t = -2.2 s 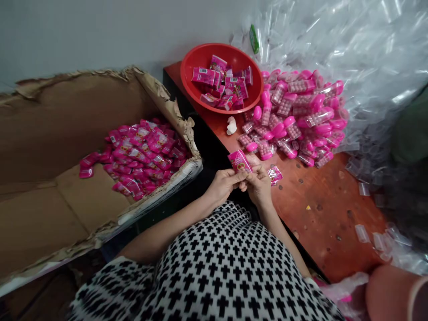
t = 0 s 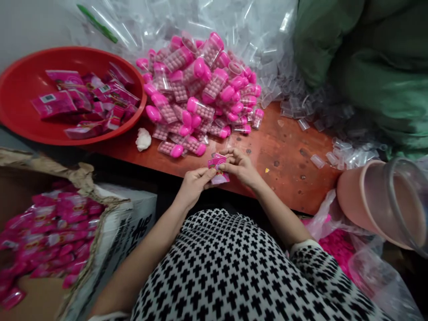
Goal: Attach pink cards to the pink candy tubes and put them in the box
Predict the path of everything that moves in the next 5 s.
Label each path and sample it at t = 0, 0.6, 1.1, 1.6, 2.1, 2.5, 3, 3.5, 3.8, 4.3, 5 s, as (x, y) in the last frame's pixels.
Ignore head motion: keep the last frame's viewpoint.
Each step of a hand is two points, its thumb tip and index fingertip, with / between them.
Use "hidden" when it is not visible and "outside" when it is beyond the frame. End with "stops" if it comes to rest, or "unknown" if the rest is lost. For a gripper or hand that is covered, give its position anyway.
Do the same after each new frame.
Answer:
pink printed card sleeve: (218, 164) (207, 172) (195, 169) (188, 169) (188, 168) (189, 167) (189, 167) (186, 164) (183, 160) (187, 158) (190, 162)
pink-capped candy tube: (241, 128) (241, 128) (240, 131) (236, 142) (237, 153) (237, 159) (211, 177) (202, 180) (202, 179) (200, 177) (196, 175)
left hand: (219, 170)/(219, 170) (208, 171)/(204, 176) (195, 170)/(194, 174) (190, 166)/(188, 171) (189, 166)/(187, 171) (189, 166)/(188, 168) (187, 164)/(188, 166) (188, 167)/(191, 169) (192, 168)/(195, 171) (196, 167)/(196, 174) (196, 167)/(197, 172)
right hand: (218, 166)/(220, 157) (251, 146)/(242, 147) (238, 132)/(245, 128) (242, 143)/(232, 138) (235, 160)/(235, 148) (232, 168)/(228, 151) (215, 175)/(212, 174) (203, 179)/(203, 177) (203, 180)/(201, 176) (202, 177)/(207, 172) (201, 178)/(205, 174)

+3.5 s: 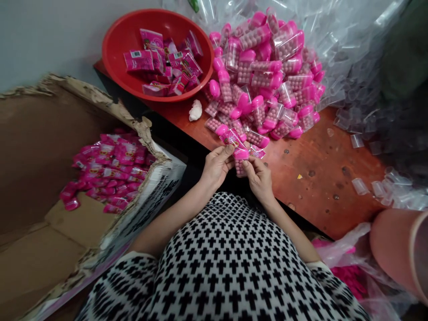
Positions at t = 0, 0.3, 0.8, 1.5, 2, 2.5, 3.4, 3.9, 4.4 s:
pink printed card sleeve: (234, 142) (233, 138) (235, 137) (236, 142) (230, 138) (171, 135) hidden hidden hidden
pink-capped candy tube: (241, 162) (240, 161) (241, 158) (240, 156) (236, 152) (178, 138) hidden hidden hidden
pink printed card sleeve: (256, 152) (256, 152) (256, 152) (256, 152) (256, 152) (256, 152) (261, 153) (243, 156) (249, 149)
pink-capped candy tube: (257, 138) (257, 138) (257, 138) (257, 138) (257, 138) (257, 138) (257, 138) (257, 138) (282, 154)
left hand: (237, 145)/(234, 149) (240, 147)/(237, 152) (243, 148)/(238, 154) (243, 147)/(238, 153) (241, 149)/(235, 155) (180, 140)/(192, 144) (254, 157)/(255, 153) (245, 157)/(241, 162) (255, 147)/(249, 155)
right hand: (243, 161)/(240, 160) (241, 162)/(238, 159) (243, 159)/(246, 157) (241, 160)/(243, 159) (240, 165)/(243, 158) (244, 159)/(250, 155) (265, 154)/(270, 149) (249, 148)/(252, 143) (275, 146)/(276, 139)

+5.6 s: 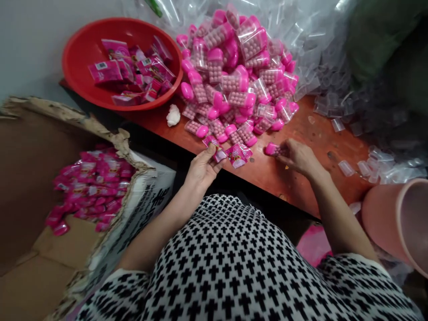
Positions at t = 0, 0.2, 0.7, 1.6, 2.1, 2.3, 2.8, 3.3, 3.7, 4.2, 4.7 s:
pink printed card sleeve: (215, 149) (215, 148) (212, 147) (210, 141) (217, 139) (218, 139) (216, 143) (218, 147) (216, 146) (214, 149) (205, 154)
pink-capped candy tube: (277, 152) (270, 154) (229, 161) (224, 160) (227, 160) (225, 158) (224, 160) (223, 161) (221, 161) (218, 165) (211, 166)
left hand: (215, 143)/(214, 148) (214, 142)/(214, 146) (210, 140)/(212, 146) (217, 147)/(214, 156) (228, 150)/(220, 158) (228, 150)/(224, 158) (228, 152)/(222, 163) (231, 159)/(226, 166) (226, 157)/(221, 166) (224, 158)/(221, 167) (219, 158)/(218, 161)
right hand: (277, 155)/(279, 150) (266, 158)/(271, 156) (227, 166)/(234, 166) (220, 164)/(226, 165) (220, 166)/(226, 167) (222, 164)/(225, 169) (219, 167)/(225, 170) (218, 169)/(224, 172) (217, 169)/(223, 172) (214, 172)/(222, 173) (210, 175)/(216, 174)

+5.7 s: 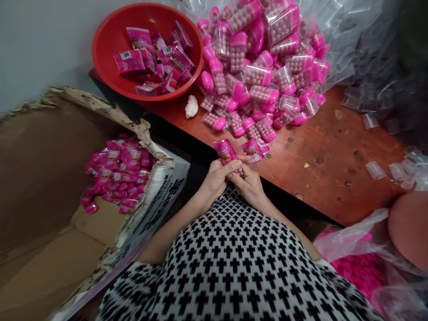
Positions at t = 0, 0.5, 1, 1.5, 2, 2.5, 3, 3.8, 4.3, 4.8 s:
pink printed card sleeve: (225, 152) (235, 151) (223, 148) hidden hidden hidden hidden hidden hidden hidden
pink-capped candy tube: (232, 163) (239, 158) (228, 153) hidden hidden hidden hidden hidden hidden hidden
pink printed card sleeve: (255, 150) (255, 150) (255, 150) (255, 150) (258, 150) (244, 148) (233, 152) (232, 143) (232, 142) (234, 136)
pink-capped candy tube: hidden hidden hidden hidden hidden (284, 119) (276, 123) (274, 146) (247, 154) (244, 154)
left hand: (242, 162)/(241, 163) (239, 157)/(237, 166) (235, 158)/(230, 167) (194, 143)/(202, 135) (252, 153)/(254, 150) (250, 152)/(246, 154) (240, 148)/(235, 152) (231, 136)/(230, 140) (231, 137)/(231, 140) (239, 135)/(235, 145)
right hand: (227, 172)/(232, 175) (230, 168)/(236, 170) (233, 161)/(234, 165) (274, 142)/(271, 147) (275, 148)/(273, 152) (252, 147)/(255, 141) (274, 139)/(265, 135) (269, 148)/(273, 149) (244, 156)/(251, 157) (242, 158)/(248, 158)

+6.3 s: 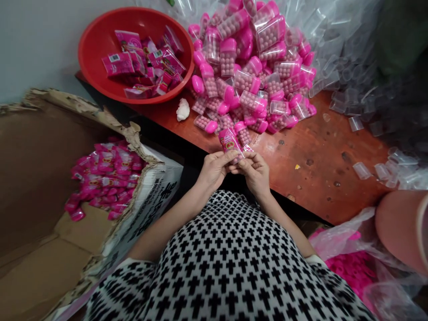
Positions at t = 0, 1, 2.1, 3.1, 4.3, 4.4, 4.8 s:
pink printed card sleeve: (248, 152) (249, 156) (249, 143) (227, 146) (226, 148) (226, 143) (227, 143)
pink-capped candy tube: hidden hidden hidden hidden (254, 158) (247, 164) (243, 160)
left hand: (239, 151)/(235, 157) (245, 157)/(249, 155) (246, 150)/(243, 143) (229, 137)/(225, 145) (230, 141)/(225, 150) (229, 140)/(226, 148) (232, 141)/(228, 149)
right hand: (239, 161)/(241, 157) (264, 154)/(265, 157) (253, 146)/(258, 138) unknown

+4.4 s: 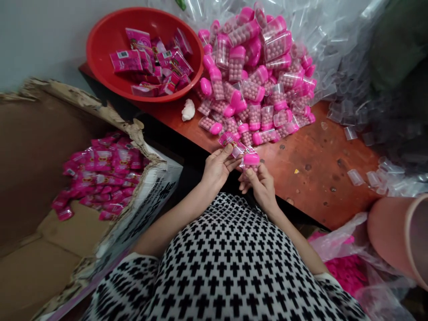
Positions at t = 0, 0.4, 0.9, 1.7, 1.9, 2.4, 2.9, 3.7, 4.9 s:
pink-capped candy tube: (251, 166) (247, 162) (246, 160) (243, 156) (241, 154) hidden hidden hidden hidden
pink printed card sleeve: (246, 155) (246, 155) (246, 155) (246, 155) (246, 155) (246, 155) (253, 158) (246, 161) (236, 158)
pink-capped candy tube: (265, 136) (265, 136) (265, 136) (265, 136) (265, 136) (265, 136) (265, 136) (266, 136) (258, 146)
left hand: (234, 142)/(230, 150) (238, 143)/(233, 151) (245, 151)/(240, 156) (247, 151)/(242, 157) (247, 154)/(242, 160) (189, 148)/(197, 134) (247, 156)/(250, 154) (247, 162)/(241, 164) (227, 167)/(224, 156)
right hand: (247, 168)/(247, 169) (243, 166)/(245, 167) (239, 166)/(242, 166) (244, 164)/(245, 160) (246, 165)/(249, 159) (263, 153)/(264, 155) (267, 155)/(267, 159) (264, 142)/(260, 136) (239, 155)/(250, 151)

